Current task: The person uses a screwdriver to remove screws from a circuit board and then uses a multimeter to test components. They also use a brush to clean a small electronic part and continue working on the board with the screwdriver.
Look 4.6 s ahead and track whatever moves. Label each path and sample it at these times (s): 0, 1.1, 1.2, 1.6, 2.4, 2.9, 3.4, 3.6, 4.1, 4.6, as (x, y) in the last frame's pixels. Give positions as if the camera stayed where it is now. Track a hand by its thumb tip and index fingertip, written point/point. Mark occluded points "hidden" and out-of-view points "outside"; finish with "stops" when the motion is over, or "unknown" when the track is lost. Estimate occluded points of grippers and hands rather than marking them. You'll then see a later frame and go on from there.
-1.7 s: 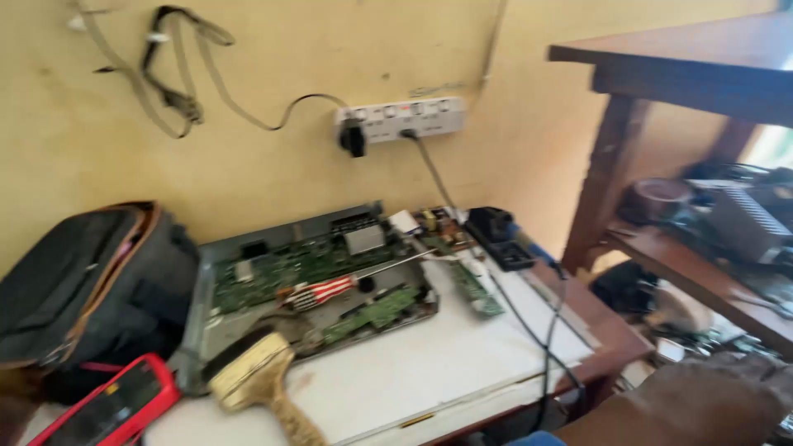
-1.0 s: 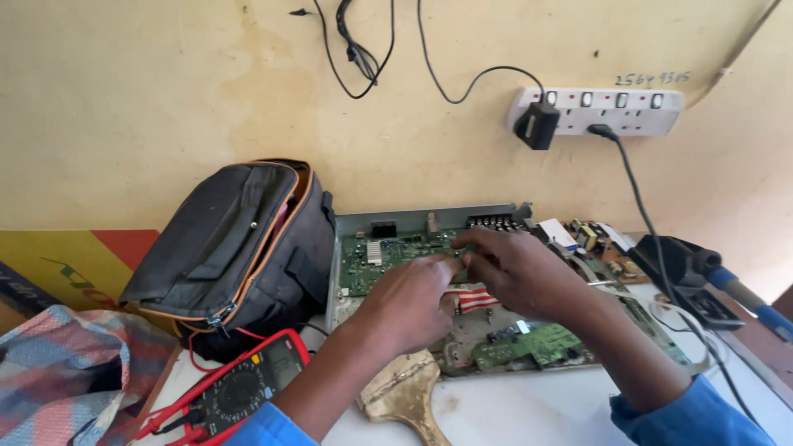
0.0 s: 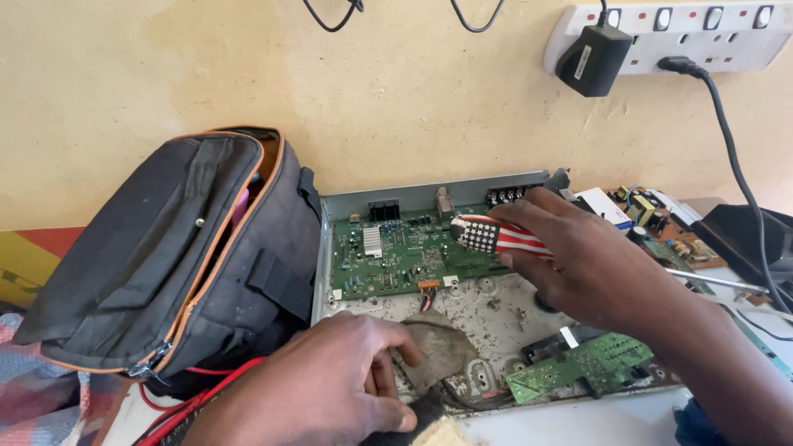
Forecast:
stars-and-stripes screwdriver: (539, 247) (532, 266) (531, 268) (511, 305) (511, 299) (522, 296) (523, 310) (519, 317) (534, 338) (608, 274)
wooden paintbrush: (431, 429) outside stops
grey-brown plastic sheet: (436, 352) (439, 353) (439, 355) (459, 359) (466, 342) (475, 337) (478, 352) (475, 356) (497, 382) (568, 326)
left hand: (407, 421)/(414, 374) (408, 332)/(411, 342) (411, 332)/(411, 341) (440, 340)/(440, 353) (422, 308)/(430, 276) (431, 343)/(429, 283) (442, 357)/(434, 295) (440, 358)/(433, 297) (455, 363)/(432, 301) (437, 366)/(435, 297)
right hand: (504, 256)/(487, 219) (492, 276)/(486, 246) (492, 278)/(486, 247) (478, 335)/(474, 292) (484, 323)/(482, 315) (495, 333)/(500, 316) (509, 342)/(493, 334) (506, 349)/(485, 341) (524, 358)/(499, 342) (572, 309)/(560, 284)

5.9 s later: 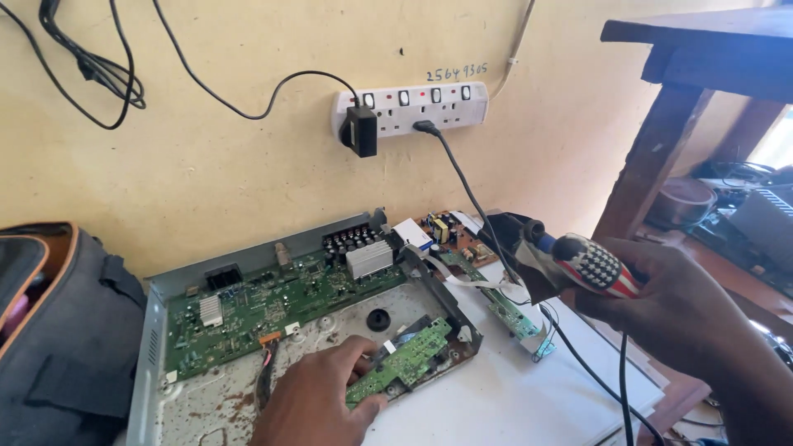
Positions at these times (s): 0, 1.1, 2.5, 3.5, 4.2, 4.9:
stars-and-stripes screwdriver: (610, 275) (630, 228) (265, 183) (189, 231) (184, 242) (180, 381)
small green circuit board with cable: (400, 362) (426, 421) (399, 425) stops
grey-brown plastic sheet: (537, 270) (573, 338) stops
metal chassis with green main board: (304, 328) (304, 328) (345, 337) (320, 340) (296, 349) (296, 349)
left hand: (388, 409)/(379, 352) (372, 408)/(369, 369) (188, 278)/(200, 286) (192, 290)/(202, 284) (130, 293)/(173, 284) outside
right hand: (565, 299)/(560, 275) (569, 236)/(590, 211) (188, 105)/(196, 155) (81, 169)/(104, 231) (71, 174)/(90, 223) outside

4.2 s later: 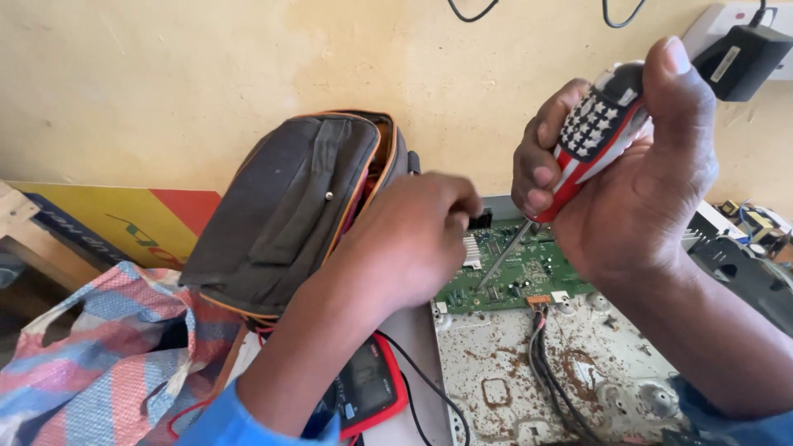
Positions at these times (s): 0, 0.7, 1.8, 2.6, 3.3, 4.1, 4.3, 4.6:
stars-and-stripes screwdriver: (570, 177) (489, 319) (482, 340) stops
red multimeter with leads: (362, 387) (314, 434) outside outside (666, 180) (553, 11) (529, 58) hidden
left hand: (454, 217)/(476, 217) outside/(314, 349) (397, 445)/(351, 375) outside/(389, 379) (461, 404)/(417, 349) (527, 95)/(499, 57) (475, 88)/(439, 64) outside
right hand: (665, 58)/(547, 135) outside/(462, 433) outside (400, 378)/(457, 338) (624, 59)/(626, 77) outside/(572, 102) outside/(649, 58) (538, 154)/(454, 263)

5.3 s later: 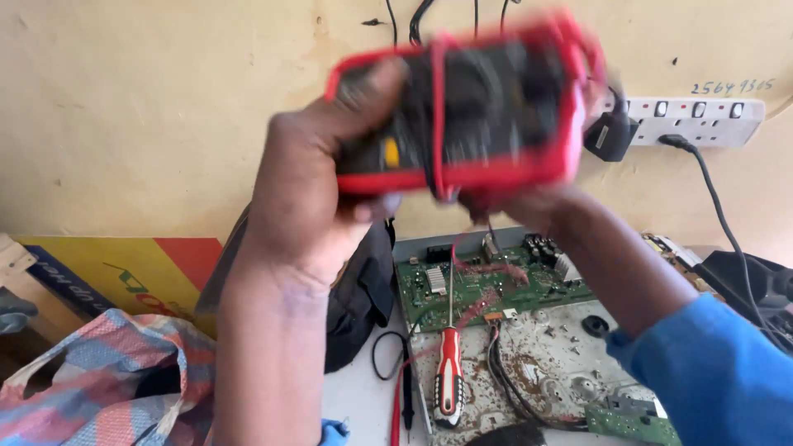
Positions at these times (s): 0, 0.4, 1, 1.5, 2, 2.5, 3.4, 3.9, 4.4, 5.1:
stars-and-stripes screwdriver: (449, 344) (449, 344) (449, 344) (449, 344) (449, 344) (449, 344) (449, 344) (449, 344) (449, 344) (638, 229)
red multimeter with leads: (456, 114) (376, 110) (392, 120) (448, 228) (384, 224) (407, 205) (388, 168) (322, 225) (343, 232) (343, 232)
black tool bag with orange trim: (347, 291) (347, 291) (347, 291) (347, 291) (347, 291) (347, 291) (309, 273) (313, 280) (333, 283) (353, 290)
left hand: (396, 89)/(416, 118) (352, 92)/(355, 113) (355, 99)/(359, 122) (458, 194)/(434, 187) (387, 169)/(388, 163) (407, 124)/(412, 144) (257, 187)/(228, 155) (280, 183)/(266, 146) (354, 202)/(325, 171) (408, 176)/(385, 149)
right hand: (497, 189)/(456, 200) (417, 197)/(424, 234) (432, 199)/(436, 204) (429, 153)/(438, 166) (490, 137)/(511, 158) (378, 139)/(393, 141) (405, 120)/(405, 127) (309, 203)/(346, 174) (480, 314)/(428, 341) (600, 254)/(591, 223)

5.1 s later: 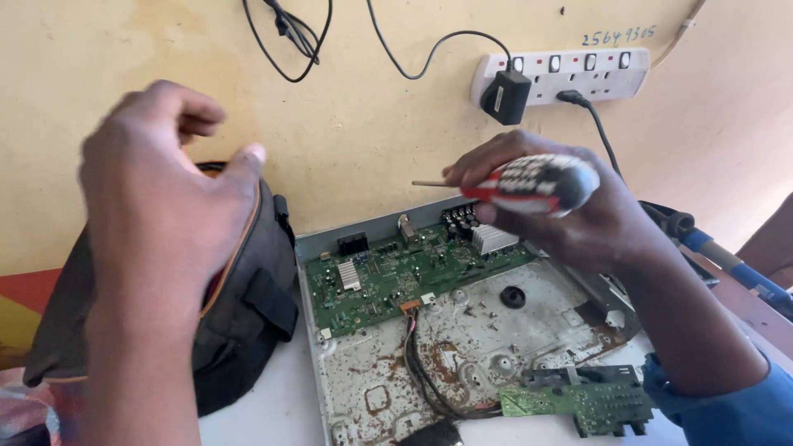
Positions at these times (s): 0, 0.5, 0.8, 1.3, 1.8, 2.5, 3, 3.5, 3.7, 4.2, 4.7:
stars-and-stripes screwdriver: (508, 188) (721, 121) (760, 135) (782, 141) (726, 164) (727, 164) (734, 166) (728, 163) (724, 166) (626, 196) (618, 205)
small green circuit board with cable: (576, 400) (576, 400) (576, 400) (576, 400) (576, 400) (576, 400) (576, 400) (576, 400) (576, 400) (579, 396) (554, 340)
black round disc: (512, 297) (512, 297) (518, 302) (530, 312) (572, 292) (619, 268) (623, 258) (647, 269) (647, 269) hidden hidden
black tool bag with orange trim: (204, 304) (178, 279) stops
left hand: (261, 154)/(224, 122) (490, 301)/(530, 274) (480, 308)/(520, 305) (551, 316)/(547, 308) (613, 272)/(604, 264) (633, 287)/(622, 270) (635, 269)/(628, 248) (570, 237)/(575, 236) (511, 332)/(494, 293) (524, 411)/(522, 359) (473, 327)/(481, 342)
right hand: (476, 221)/(462, 188) (666, 132)/(665, 117) (698, 109)/(676, 117) (707, 113)/(674, 129) (651, 147)/(645, 161) (645, 148)/(647, 167) (656, 139)/(657, 158) (661, 134)/(654, 154) (668, 132)/(649, 149) (589, 172)/(569, 188) (591, 172)/(566, 188)

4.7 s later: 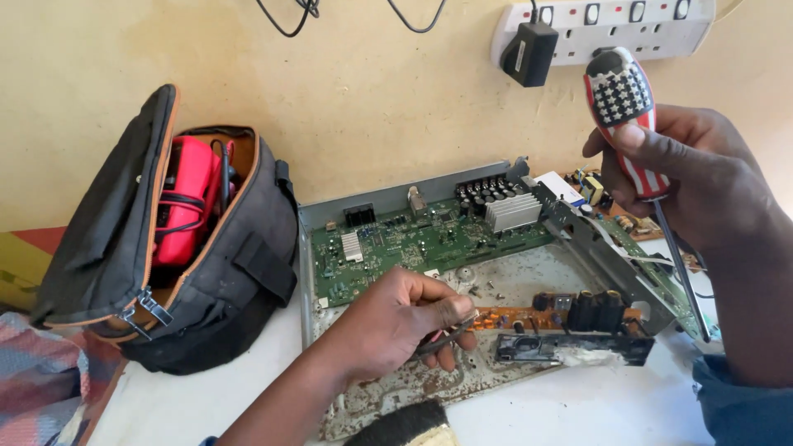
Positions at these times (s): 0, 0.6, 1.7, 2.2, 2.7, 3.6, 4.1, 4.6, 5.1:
stars-and-stripes screwdriver: (644, 171) (555, 204) (489, 235) (468, 253) (480, 260) (482, 263) (483, 260) (472, 258) (465, 250)
small green circuit board with cable: (564, 327) (521, 304) (532, 350) (532, 350) (550, 329) (545, 327) (548, 305) (530, 301) (546, 290)
left hand: (470, 306)/(480, 323) (454, 298)/(477, 291) (426, 305)/(412, 290) (399, 279)/(412, 281) (396, 285)/(412, 285) (392, 282)/(414, 287) (396, 278)/(413, 283) (398, 283)/(411, 283) (401, 287)/(417, 287)
right hand: (620, 136)/(591, 156) (533, 217)/(530, 232) (463, 245)/(487, 241) (458, 267)/(466, 237) (413, 311)/(428, 287) (416, 291)/(410, 271) (418, 304)/(416, 285) (410, 301)/(413, 291) (440, 292)/(447, 289)

